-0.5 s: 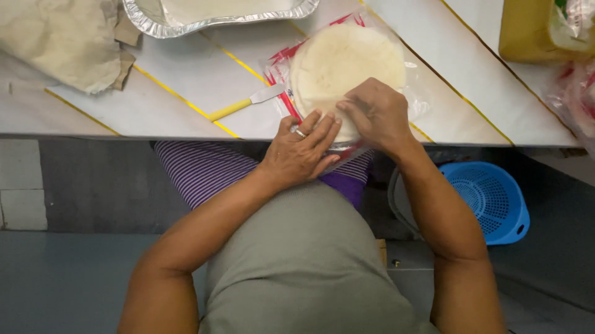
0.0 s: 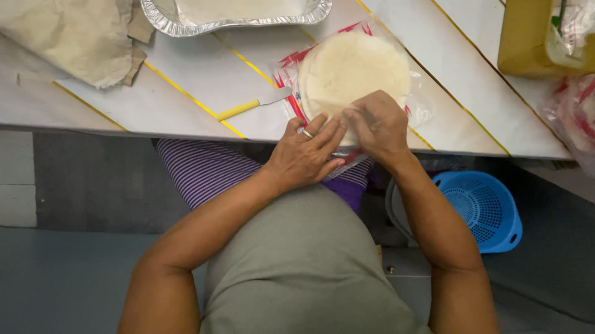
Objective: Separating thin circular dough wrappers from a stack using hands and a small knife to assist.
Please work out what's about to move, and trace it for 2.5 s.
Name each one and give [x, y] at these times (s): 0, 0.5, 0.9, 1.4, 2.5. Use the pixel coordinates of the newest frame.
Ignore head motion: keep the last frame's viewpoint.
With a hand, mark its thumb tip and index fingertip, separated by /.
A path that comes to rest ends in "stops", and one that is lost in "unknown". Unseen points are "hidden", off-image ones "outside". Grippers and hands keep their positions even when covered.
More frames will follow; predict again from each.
left hand: [345, 159]/[346, 128] [343, 155]/[341, 123] [343, 154]/[338, 122] [341, 152]/[335, 121] [335, 142]/[326, 110]
right hand: [343, 110]/[351, 108] [336, 106]/[345, 104] [339, 100]/[348, 102] [325, 104]/[339, 93] [322, 93]/[336, 94]

